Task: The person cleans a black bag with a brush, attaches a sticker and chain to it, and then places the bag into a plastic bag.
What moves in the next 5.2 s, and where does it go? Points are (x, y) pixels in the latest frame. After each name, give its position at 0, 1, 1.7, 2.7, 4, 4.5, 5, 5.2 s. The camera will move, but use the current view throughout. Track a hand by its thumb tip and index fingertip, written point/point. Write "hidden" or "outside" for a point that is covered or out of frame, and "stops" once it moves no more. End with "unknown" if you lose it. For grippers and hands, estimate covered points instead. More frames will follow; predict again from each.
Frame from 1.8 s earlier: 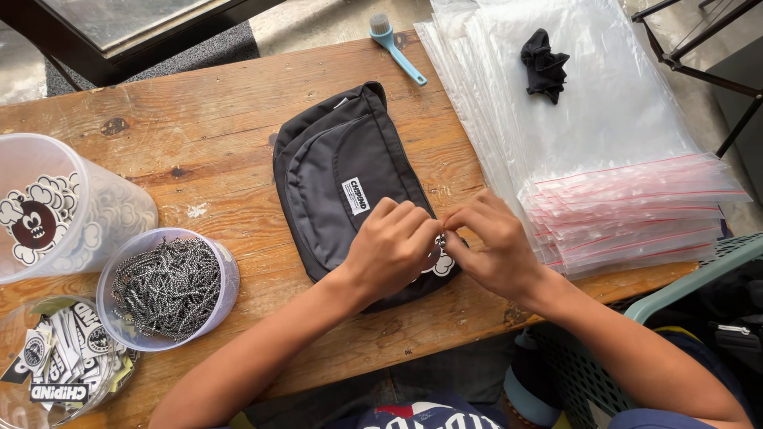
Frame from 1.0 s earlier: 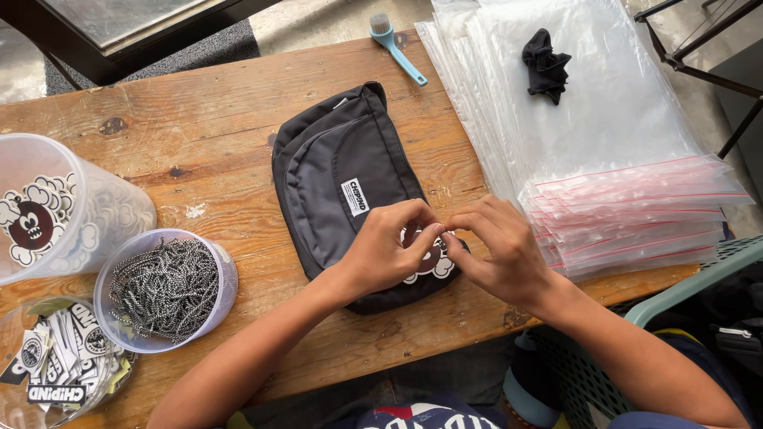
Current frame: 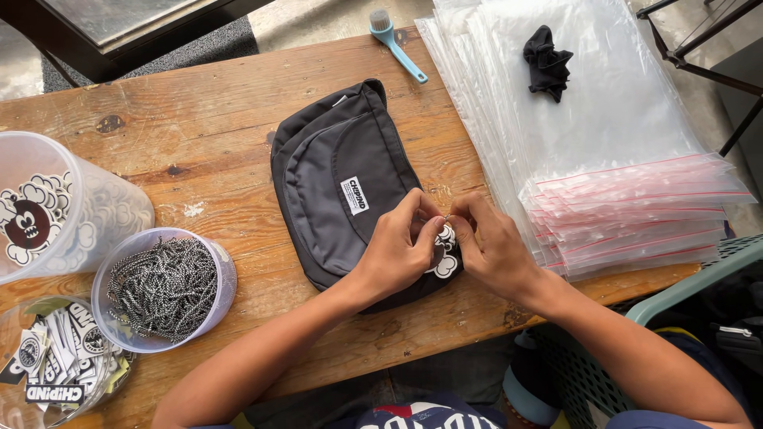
black and grey pouch bag: (351, 189) (351, 189) (351, 189) (345, 196) (390, 219) (594, 312) outside outside
skull sticker tag with chain: (441, 251) (435, 251) (438, 252) (388, 231) (340, 217) (520, 245) (739, 415) (682, 412)
left hand: (439, 218)/(440, 219) (434, 219)/(435, 217) (435, 225)/(436, 226) (403, 308)/(409, 281) (297, 242)/(268, 208) (474, 229)/(462, 187) (730, 407)/(746, 373) (706, 426)/(702, 400)
right hand: (452, 217)/(452, 220) (447, 218)/(444, 214) (451, 224)/(449, 225) (390, 236)/(405, 210) (486, 177)/(526, 198) (709, 361)/(738, 415) outside outside

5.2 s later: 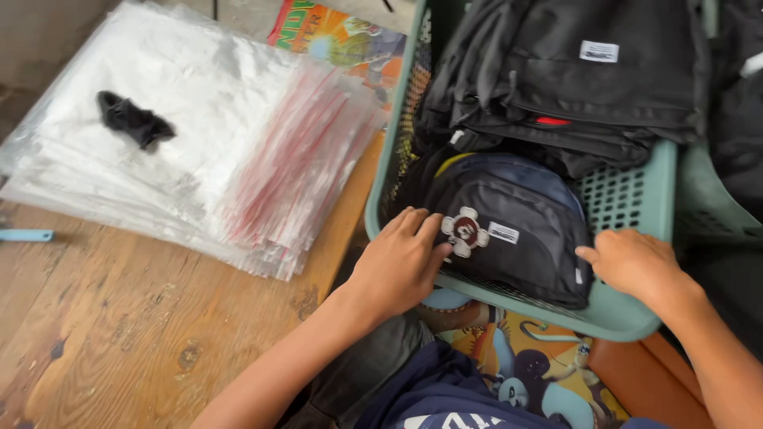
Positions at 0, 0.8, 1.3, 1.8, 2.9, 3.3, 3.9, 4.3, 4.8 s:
black and grey pouch bag: (507, 236) (406, 243) (406, 243) hidden hidden hidden hidden hidden hidden
skull sticker tag with chain: (465, 231) (433, 251) (433, 251) (433, 251) hidden hidden hidden hidden hidden
black cloth: (135, 120) (135, 120) (161, 131) (156, 296) outside outside outside outside outside
clear zip plastic bag: hidden (207, 135) (196, 140) (130, 292) (79, 400) (57, 423) (88, 393) (88, 379) (102, 374)
left hand: (447, 247)/(437, 230) (216, 244)/(213, 199) (205, 230)/(210, 231) (137, 421)/(137, 425) outside/(22, 406) outside outside outside outside
right hand: (584, 250)/(617, 262) (132, 138)/(110, 104) (162, 129)/(163, 123) (167, 301)/(135, 294) outside outside outside outside outside

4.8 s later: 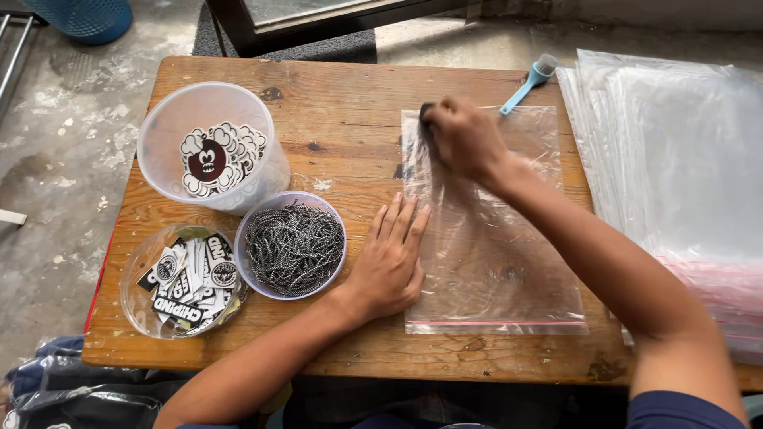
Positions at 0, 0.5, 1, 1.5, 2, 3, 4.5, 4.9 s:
black cloth: (427, 118) (488, 131) (514, 156) (514, 156) (514, 156) (455, 160) hidden hidden
light blue brush: (527, 86) (527, 86) (547, 64) (671, 98) (672, 117) (657, 128) stops
left hand: (415, 269)/(430, 208) (422, 270)/(434, 225) (439, 262)/(449, 229) (444, 256)/(453, 226) (449, 255)/(455, 222) (444, 256)/(447, 220) (440, 258)/(443, 226) (442, 254)/(445, 226)
right hand: (434, 129)/(429, 123) (488, 146)/(487, 141) (530, 91)/(541, 76) (688, 105)/(689, 104) (678, 148)/(686, 133) (469, 183)/(462, 166) (449, 264)/(450, 253) (542, 176)/(544, 162)

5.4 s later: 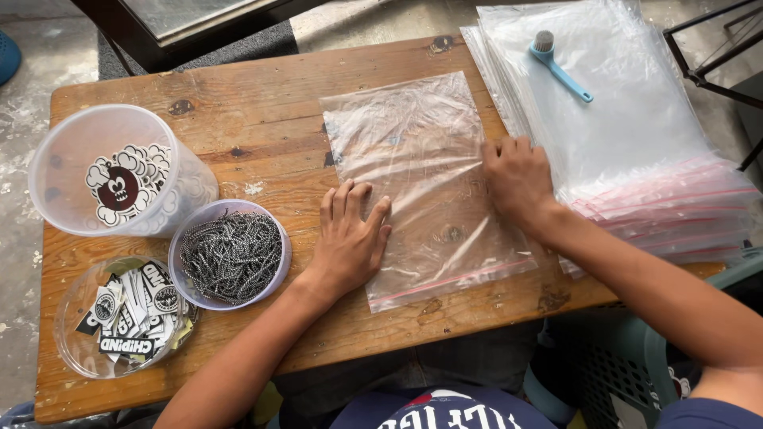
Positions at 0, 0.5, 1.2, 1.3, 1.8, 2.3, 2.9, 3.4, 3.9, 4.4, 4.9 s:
black cloth: hidden hidden hidden (353, 336) (485, 218) (536, 196) (469, 189) (388, 198) (381, 216) (410, 223) (336, 155)
clear zip plastic bag: (423, 191) (417, 188) (421, 189) (422, 190) (423, 190) (444, 160) (422, 190) stops
left hand: (387, 228)/(386, 203) (389, 230)/(388, 203) (369, 207)/(385, 204) (369, 208)/(388, 201) (391, 244)/(388, 232) (350, 145)/(389, 161) (390, 191)/(361, 137) (384, 199)/(376, 163) (371, 195)/(372, 159) (378, 222)/(367, 162) (388, 246)/(345, 169)
right hand: (495, 168)/(494, 156) (523, 220)/(521, 211) (364, 305)/(356, 300) (367, 351)/(362, 349) (489, 214)/(489, 210) (547, 155)/(533, 166) (474, 199)/(465, 188) (385, 221)/(383, 213) (392, 226)/(378, 218) (418, 230)/(400, 225) (347, 160)/(336, 154)

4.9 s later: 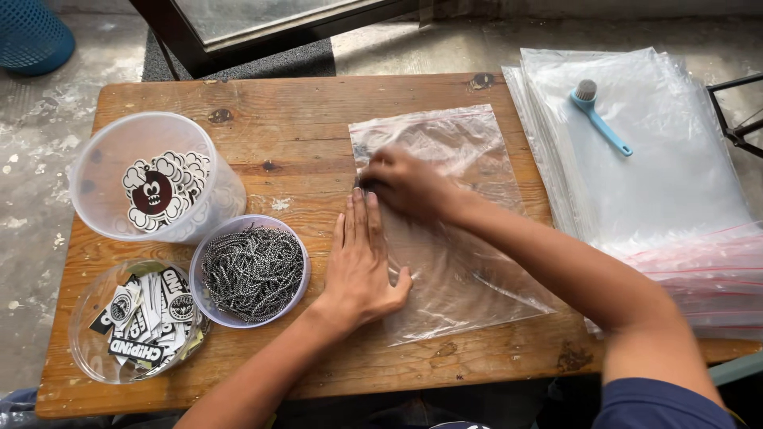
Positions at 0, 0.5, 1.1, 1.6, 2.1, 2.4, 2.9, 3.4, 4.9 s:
black cloth: (364, 181) (401, 203) (426, 172) hidden hidden hidden hidden (528, 278) (644, 193)
clear zip plastic bag: (447, 223) (452, 226) (452, 228) (454, 230) (451, 228) (451, 229) (450, 225) (446, 225) (463, 223)
left hand: (404, 278)/(371, 196) (401, 277)/(377, 192) (399, 274)/(394, 197) (398, 276)/(406, 204) (411, 276)/(420, 223) (408, 276)/(429, 237) (408, 277)/(431, 242) (408, 275)/(430, 243) (432, 264)/(428, 258)
right hand: (373, 186)/(363, 179) (402, 212)/(397, 204) (440, 181)/(438, 170) (510, 131)/(504, 120) (474, 185)/(471, 188) (482, 188)/(483, 184) (521, 251)/(521, 240) (550, 298)/(547, 290) (664, 171)/(686, 144)

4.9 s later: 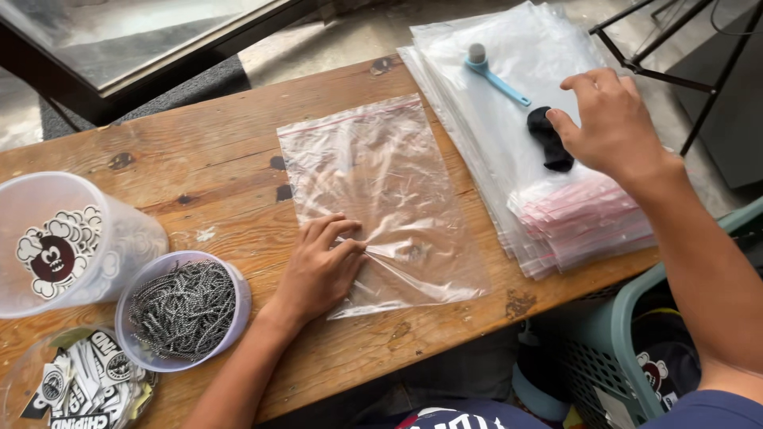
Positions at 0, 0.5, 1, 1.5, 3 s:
black and grey pouch bag: (670, 367) hidden hidden hidden outside
skull sticker tag with chain: (652, 374) (652, 374) hidden hidden (694, 407)
clear zip plastic bag: (379, 209) (405, 195) (353, 178) (345, 209) (444, 216)
left hand: (367, 255)/(362, 250) (295, 194)/(304, 209) (202, 166)/(183, 132) (377, 304)/(367, 296) (629, 364)/(615, 342)
right hand: (552, 115)/(566, 86) (484, 224)/(437, 223) (446, 215)/(444, 215) (431, 242)/(440, 197) (723, 423)/(726, 400)

